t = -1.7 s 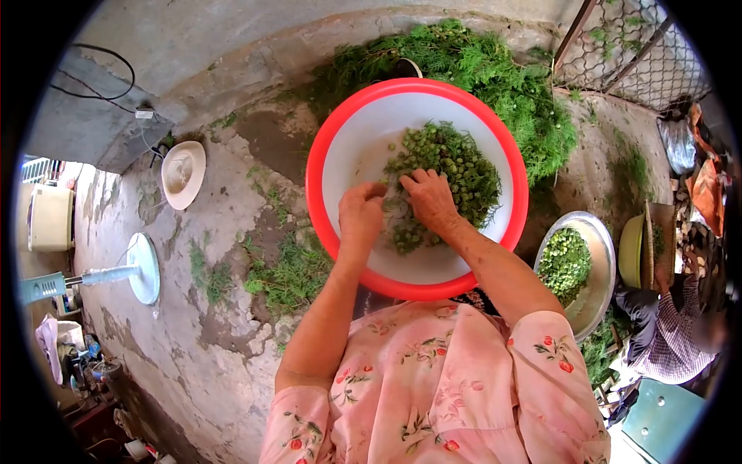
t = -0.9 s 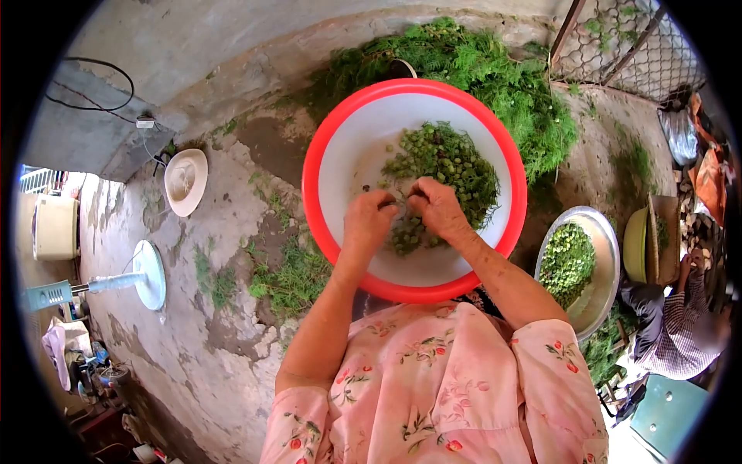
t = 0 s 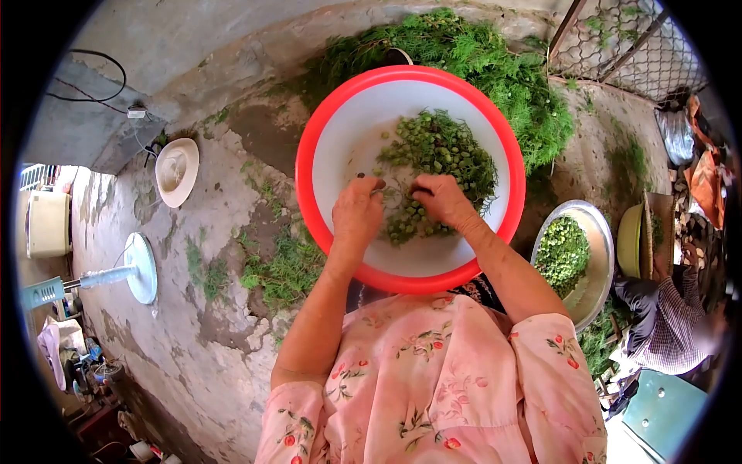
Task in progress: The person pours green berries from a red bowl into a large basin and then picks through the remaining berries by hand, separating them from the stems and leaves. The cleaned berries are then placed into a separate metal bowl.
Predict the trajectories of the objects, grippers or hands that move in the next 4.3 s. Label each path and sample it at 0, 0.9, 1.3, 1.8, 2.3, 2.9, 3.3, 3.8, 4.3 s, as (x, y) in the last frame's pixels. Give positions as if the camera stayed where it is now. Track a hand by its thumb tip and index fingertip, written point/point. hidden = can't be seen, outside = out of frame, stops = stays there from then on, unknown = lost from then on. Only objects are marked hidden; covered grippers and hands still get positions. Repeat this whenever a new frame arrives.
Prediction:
left hand: (378, 195)/(381, 186) (396, 206)/(390, 198) (378, 201)/(384, 192) (388, 204)/(386, 192) (400, 202)/(392, 197) (381, 194)/(380, 179) (377, 186)/(376, 174) (370, 180)/(373, 172) (341, 169)/(338, 156)
right hand: (417, 197)/(413, 192) (403, 192)/(401, 193) (443, 166)/(441, 156) (437, 202)/(435, 196) (402, 189)/(400, 191) (432, 185)/(429, 175) (410, 215)/(403, 210) (407, 228)/(398, 222) (407, 205)/(402, 195)

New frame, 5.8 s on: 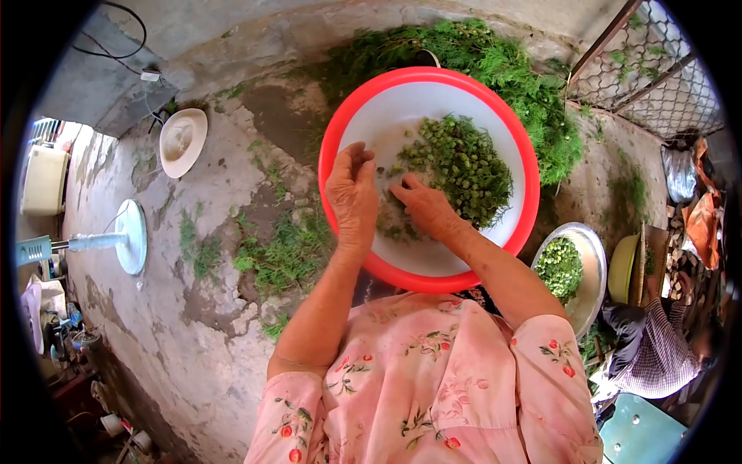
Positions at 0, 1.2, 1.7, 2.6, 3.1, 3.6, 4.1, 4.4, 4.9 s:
left hand: (368, 162)/(363, 145) (355, 159)/(347, 140) (353, 162)/(337, 138) (361, 162)/(347, 140) (357, 165)/(347, 143) (358, 162)/(349, 140) stops
right hand: (413, 204)/(399, 194) (394, 224)/(392, 207) (392, 216)/(389, 206) (525, 200)/(528, 188) (422, 209)/(416, 197) (413, 206)/(401, 191) (408, 218)/(399, 193) (401, 212)/(401, 204) (506, 185)/(506, 184)

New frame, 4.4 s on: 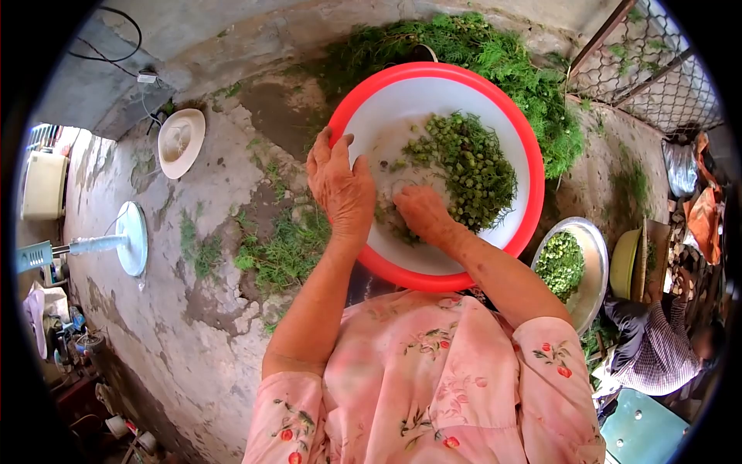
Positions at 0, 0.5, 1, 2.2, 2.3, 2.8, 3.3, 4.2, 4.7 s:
left hand: (360, 159)/(349, 139) (360, 160)/(350, 138) (419, 192)/(420, 167) (404, 193)/(401, 185) (404, 193)/(400, 184) (399, 180)/(396, 175) (381, 167)/(386, 160) stops
right hand: (401, 209)/(400, 200) (507, 181)/(506, 180) (461, 173)/(458, 170) (529, 200)/(525, 188) (487, 206)/(478, 195) (445, 235)/(438, 225) (376, 202)/(371, 189) (421, 224)/(406, 219) (416, 243)/(406, 228)

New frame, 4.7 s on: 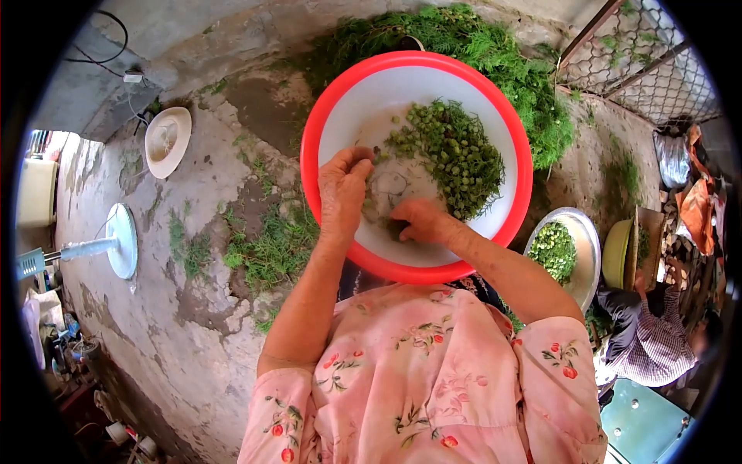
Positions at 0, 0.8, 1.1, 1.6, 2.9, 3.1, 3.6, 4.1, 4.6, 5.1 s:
small clump of leaf scraps: (398, 229) (410, 246) (456, 265) hidden hidden hidden hidden hidden hidden hidden
right hand: (405, 235)/(394, 221) (412, 261)/(406, 257) (459, 278)/(453, 273) (433, 234)/(424, 230) (528, 248)/(516, 251) (496, 217)/(484, 215) (466, 231)/(461, 234) (508, 250)/(486, 248) (535, 249)/(525, 245) (482, 224)/(473, 223)

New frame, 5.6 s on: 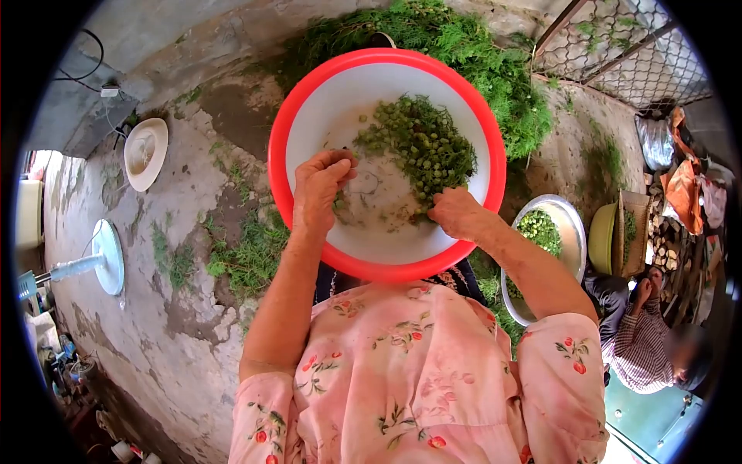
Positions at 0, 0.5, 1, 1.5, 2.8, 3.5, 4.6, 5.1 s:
left hand: (344, 159)/(351, 155) (341, 162)/(348, 158) (342, 163)/(348, 157) (329, 158)/(333, 151) (327, 160)/(332, 153) (335, 165)/(337, 156) (342, 166)/(344, 157) (344, 165)/(347, 156)
right hand: (447, 219)/(444, 218) (477, 246)/(464, 248) (452, 205)/(440, 198) (388, 166)/(375, 145) (382, 143)/(379, 137) (381, 146)/(382, 144) (417, 153)/(416, 148) (451, 154)/(449, 141)

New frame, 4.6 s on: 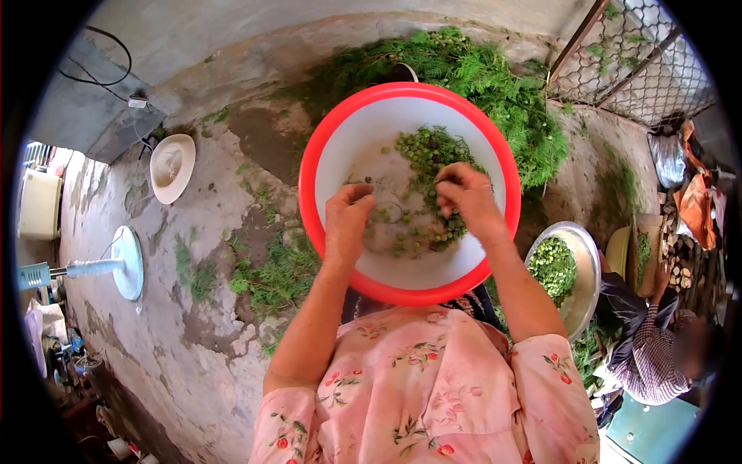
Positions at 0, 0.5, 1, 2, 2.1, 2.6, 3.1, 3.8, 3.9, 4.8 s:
left hand: (371, 197)/(372, 188) (372, 195)/(375, 187) (372, 195)/(375, 188) (376, 198)/(378, 193) (378, 199)/(382, 195) (381, 198)/(384, 194) (379, 199)/(383, 194) (382, 199)/(385, 195) stops
right hand: (440, 187)/(439, 181) (470, 187)/(469, 175) (416, 213)/(416, 206) (410, 219)/(411, 213) (413, 212)/(415, 206) (517, 184)/(517, 172) (418, 251)/(403, 243) (422, 225)/(416, 221) (419, 226)/(415, 221) (446, 231)/(440, 222)

